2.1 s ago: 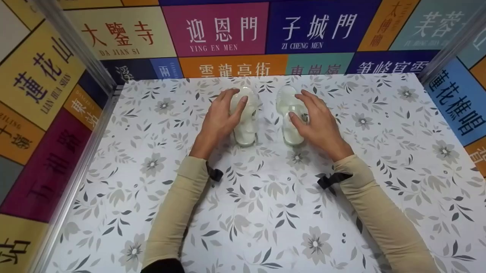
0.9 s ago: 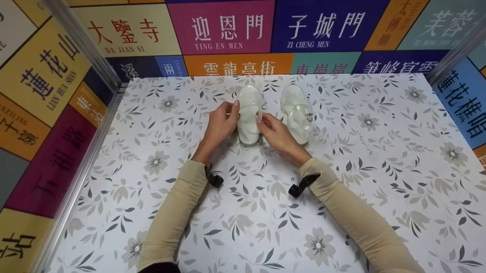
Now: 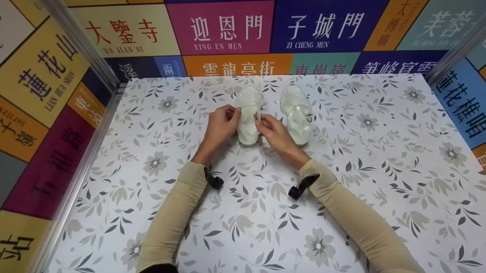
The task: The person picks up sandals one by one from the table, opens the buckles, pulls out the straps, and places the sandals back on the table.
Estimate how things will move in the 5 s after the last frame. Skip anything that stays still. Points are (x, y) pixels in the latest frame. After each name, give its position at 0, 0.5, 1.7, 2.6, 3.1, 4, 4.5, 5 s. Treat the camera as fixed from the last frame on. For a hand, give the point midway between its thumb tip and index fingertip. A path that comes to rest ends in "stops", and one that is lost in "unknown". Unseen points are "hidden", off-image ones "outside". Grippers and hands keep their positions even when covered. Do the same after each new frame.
pale green translucent sandal: (248, 115) (249, 115) (263, 131) (268, 138) stops
left hand: (245, 108) (247, 107) (261, 128) (262, 136) (257, 140) (263, 141) stops
right hand: (259, 115) (260, 116) (276, 137) (283, 144) (285, 133) (264, 141) stops

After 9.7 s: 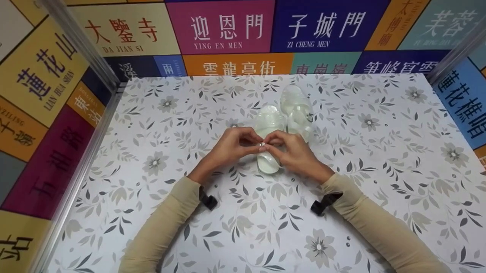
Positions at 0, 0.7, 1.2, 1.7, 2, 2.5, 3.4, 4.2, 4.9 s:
right hand: (268, 142) (269, 142) (270, 144) (271, 144) (272, 144) (271, 143) (277, 131) (273, 141) (273, 144)

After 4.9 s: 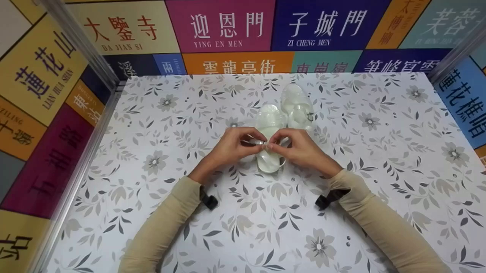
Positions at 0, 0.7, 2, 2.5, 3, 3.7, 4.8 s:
right hand: (273, 143) (273, 144) (273, 145) (272, 144) (273, 145) (276, 146) (293, 119)

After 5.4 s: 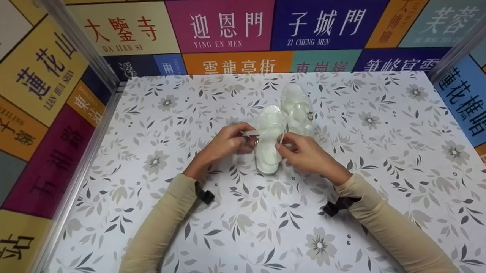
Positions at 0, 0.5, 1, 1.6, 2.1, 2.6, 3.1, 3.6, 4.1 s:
pale green translucent sandal: (270, 139) (269, 139) (263, 130) (253, 111) stops
left hand: (256, 136) (262, 140) (257, 130) (249, 112) (247, 110) (255, 105) (287, 99) (302, 101) (301, 107)
right hand: (280, 143) (278, 142) (275, 132) (266, 110) (270, 108) (275, 119) (314, 110) (327, 106) (315, 112)

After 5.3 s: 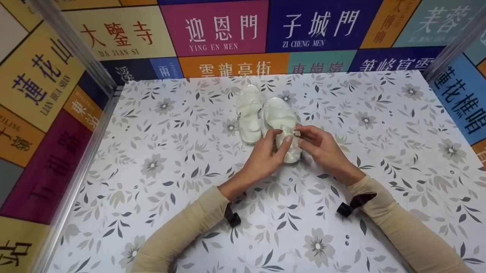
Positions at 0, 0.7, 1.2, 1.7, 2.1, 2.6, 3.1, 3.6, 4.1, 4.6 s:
left hand: (291, 131) (288, 137) (283, 134) (302, 137) (298, 139) (299, 138) stops
right hand: (299, 132) (298, 139) (299, 139) (302, 142) stops

